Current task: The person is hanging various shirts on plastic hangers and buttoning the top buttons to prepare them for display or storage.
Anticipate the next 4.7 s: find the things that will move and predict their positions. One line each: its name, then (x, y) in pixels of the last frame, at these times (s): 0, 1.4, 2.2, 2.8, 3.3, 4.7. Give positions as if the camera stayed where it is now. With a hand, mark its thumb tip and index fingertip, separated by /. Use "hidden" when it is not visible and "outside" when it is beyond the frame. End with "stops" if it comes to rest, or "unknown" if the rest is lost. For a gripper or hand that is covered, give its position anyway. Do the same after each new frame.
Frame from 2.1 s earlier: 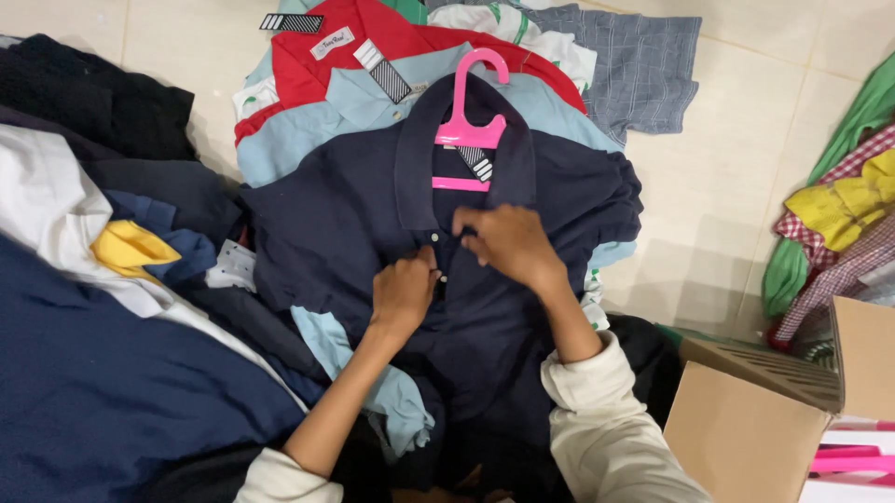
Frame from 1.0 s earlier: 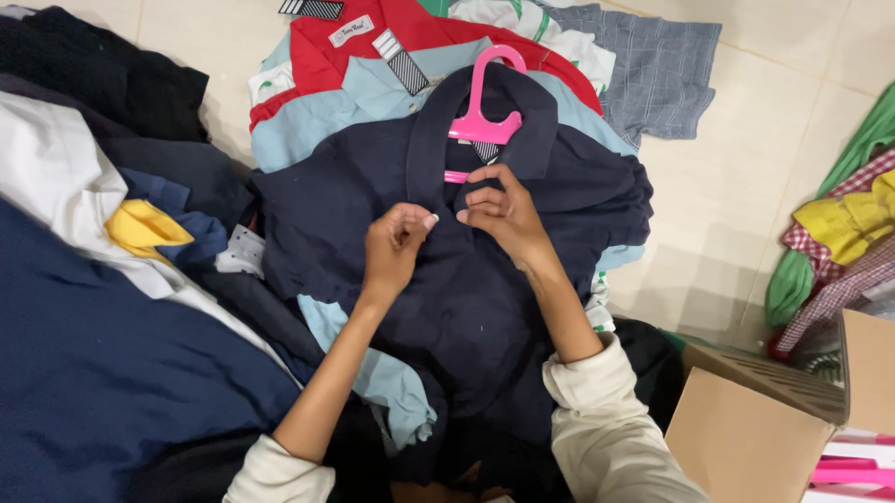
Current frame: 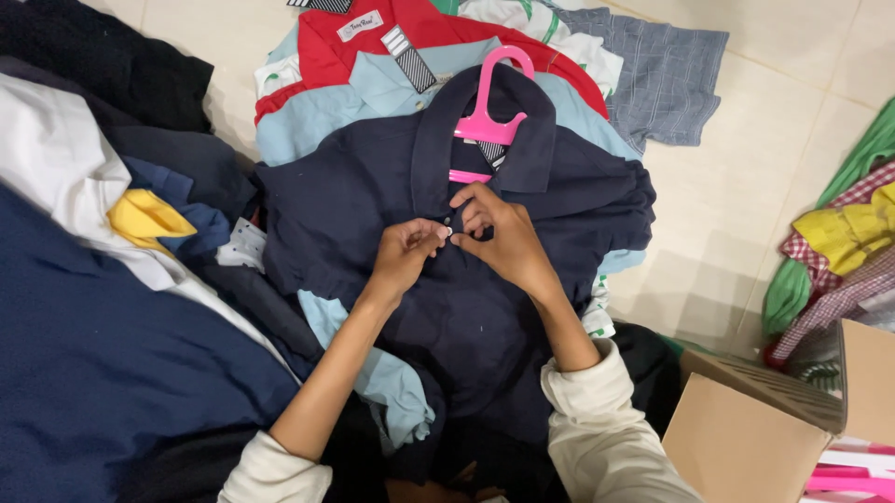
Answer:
left hand: (445, 234)/(450, 232) (451, 246)/(449, 238) (434, 248)/(452, 226) (454, 245)/(473, 228) (454, 255)/(471, 239) (461, 225)/(458, 222)
right hand: (457, 244)/(453, 204) (467, 242)/(455, 204) (486, 213)/(489, 199) (472, 216)/(474, 201) (474, 230)/(470, 215) (506, 223)/(506, 213)

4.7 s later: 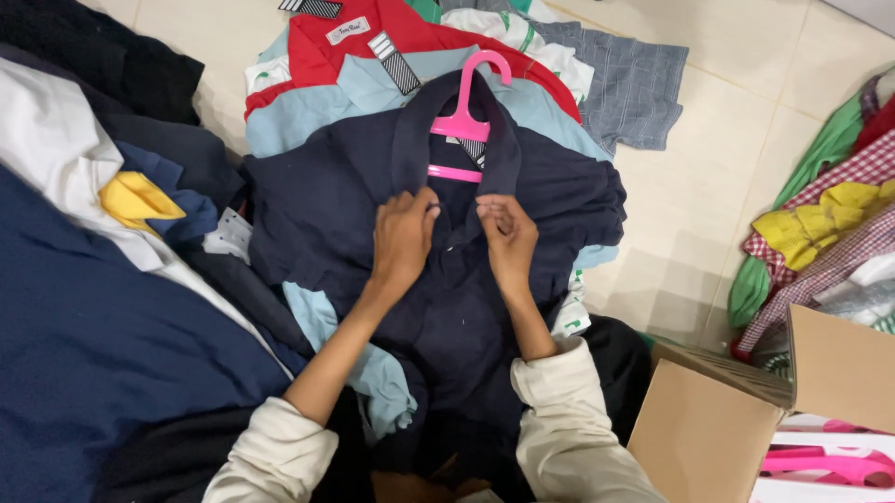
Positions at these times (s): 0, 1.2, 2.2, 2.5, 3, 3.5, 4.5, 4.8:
pink plastic hanger: (460, 127) (460, 127) (460, 127) (460, 127) (460, 127) (460, 127) (453, 110) (453, 111)
left hand: (437, 211)/(434, 209) (442, 214)/(438, 205) (460, 229)/(461, 204) (451, 216)/(460, 209) (457, 212)/(448, 211) (445, 209)/(450, 195) (271, 141)/(272, 130) (353, 169)/(336, 124)
right hand: (480, 210)/(480, 200) (441, 222)/(472, 182) (466, 222)/(489, 200) (462, 221)/(496, 204) (462, 218)/(505, 205) (465, 211)/(497, 196) (468, 129)/(467, 108) (470, 127)/(460, 101)

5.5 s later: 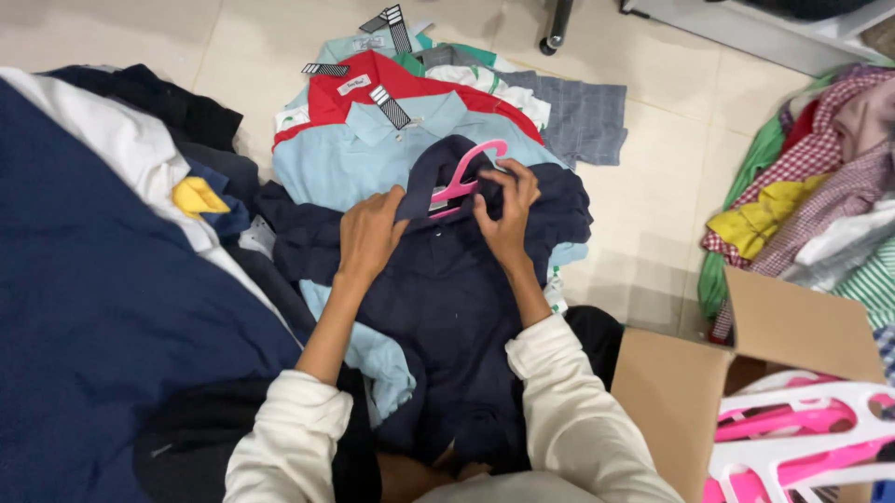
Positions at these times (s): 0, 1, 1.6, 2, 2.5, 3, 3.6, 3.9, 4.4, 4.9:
navy polo shirt with gold logo: (445, 300) (466, 364) (449, 368) (344, 398) (181, 409) (96, 316) (115, 287) (110, 290) (86, 310) (104, 290)
pink plastic hanger: (454, 190) (462, 289) (405, 315) (166, 433) outside outside outside outside outside hidden
left hand: (404, 218)/(402, 205) (403, 321)/(390, 309) (222, 404)/(233, 382) outside outside outside outside outside (85, 442)/outside (117, 381)/(87, 370)
right hand: (473, 191)/(480, 174) (536, 270)/(540, 254) (508, 262)/(527, 244) (327, 300)/(344, 258) outside outside outside outside (104, 330)/(52, 285) (226, 320)/(203, 283)

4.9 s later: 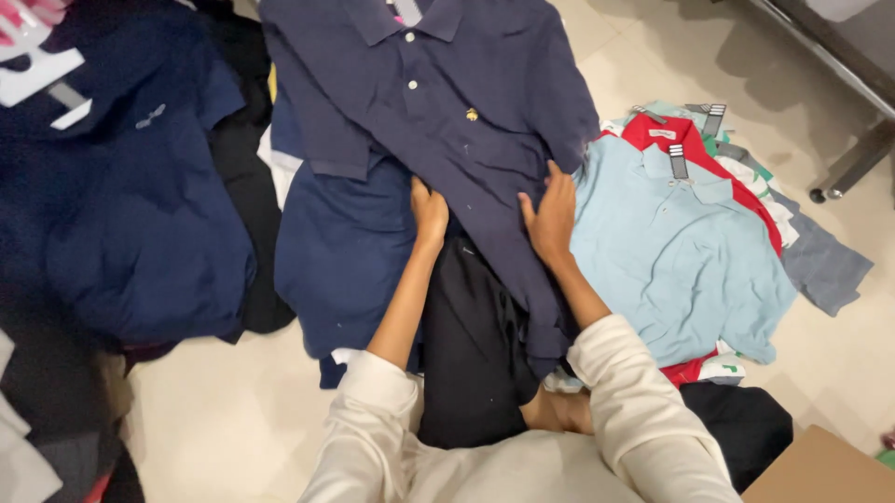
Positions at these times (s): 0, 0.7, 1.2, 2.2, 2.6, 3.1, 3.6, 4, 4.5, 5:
navy polo shirt with gold logo: (447, 140) (430, 162) (423, 159) (408, 153) (395, 171) (385, 164) stops
light blue polo shirt: (678, 258) (678, 258) (678, 258) (678, 258) (678, 258) (678, 258) (678, 258) (678, 258) (678, 258) (660, 284)
stack of red, white, green and grey shirts: (702, 147) (702, 147) (702, 147) (702, 147) (702, 147) (702, 147) (702, 147) (702, 147) (702, 147) (645, 168)
left hand: (431, 185)/(414, 170) (259, 169)/(247, 163) (328, 247)/(300, 244) (393, 253)/(402, 234) (409, 334)/(415, 337) (561, 291)/(568, 273) (558, 299)/(542, 287) (582, 337)/(578, 302) (621, 364)/(629, 321) (610, 347)/(612, 323)
right hand: (519, 197)/(547, 162) (606, 184)/(587, 181) (554, 242)/(543, 233) (524, 251)/(527, 219) (544, 301)/(540, 291) (571, 352)/(561, 325) (568, 333)/(572, 308) (612, 343)/(643, 326) (673, 349)/(698, 321) (667, 367)/(703, 349)

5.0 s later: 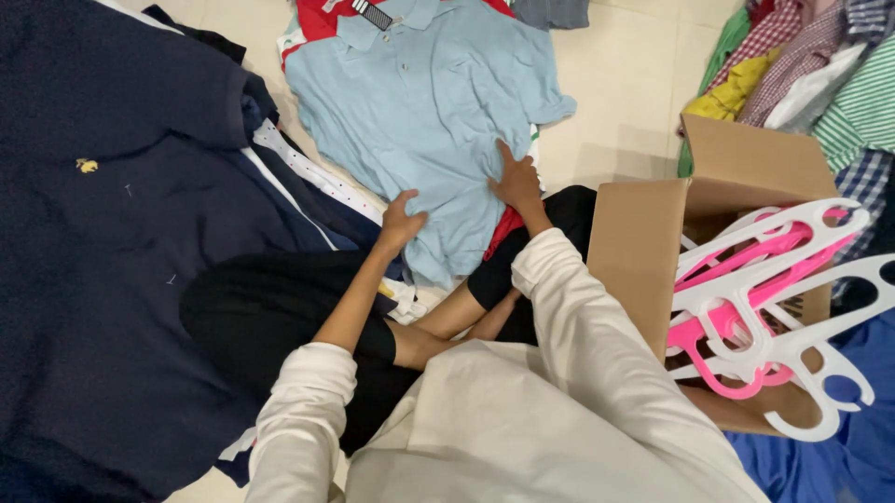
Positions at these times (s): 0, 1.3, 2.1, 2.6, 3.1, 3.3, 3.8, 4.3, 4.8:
light blue polo shirt: (427, 119) (434, 175) (408, 166) stops
white plastic hanger: (730, 286) (730, 286) (730, 286) (725, 284) (723, 282) (721, 282) (714, 267) (710, 206) (519, 127)
stack of red, white, green and grey shirts: (324, 20) (408, 33) (383, 36) stops
left hand: (427, 213)/(417, 190) (442, 265)/(432, 221) (630, 246)/(633, 196) (809, 272)/(836, 244) (740, 237)/(765, 248) (730, 239)/(760, 258) (745, 230)/(763, 240) (785, 192)/(767, 183) (542, 111)/(530, 104)
right hand: (490, 180)/(501, 140) (436, 235)/(439, 194) (641, 211)/(665, 173) (817, 252)/(856, 246) (793, 239)/(826, 244) (787, 238)/(822, 242) (806, 242)/(843, 240) (836, 247)/(852, 238) (684, 224)/(695, 194)

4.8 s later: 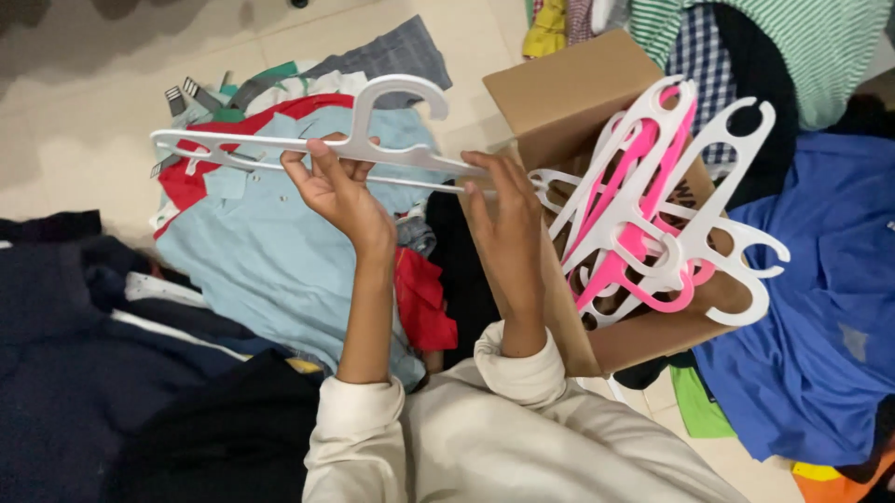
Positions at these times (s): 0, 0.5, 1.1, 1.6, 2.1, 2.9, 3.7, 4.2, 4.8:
light blue polo shirt: (294, 245) (294, 245) (294, 245) (294, 245) (294, 245) (313, 255) (284, 244) (289, 248) (298, 254)
white plastic hanger: (343, 154) (295, 229) (282, 222) (312, 172) (312, 187) (317, 193) (316, 173) (306, 142) (337, 136)
left hand: (310, 144)/(305, 140) (270, 221)/(267, 209) (234, 220)/(249, 211) (239, 218)/(229, 201) (253, 208)/(250, 215) (271, 241)/(263, 244) (252, 201)/(255, 201) (246, 216)/(235, 208) (248, 221)/(239, 228)
right hand: (468, 186)/(460, 158) (322, 275)/(293, 225) (230, 198)/(224, 176) (255, 124)/(286, 139) (252, 137)/(282, 144) (260, 152)/(287, 153) (266, 133)/(290, 138) (276, 121)/(284, 108) (311, 113)/(316, 107)

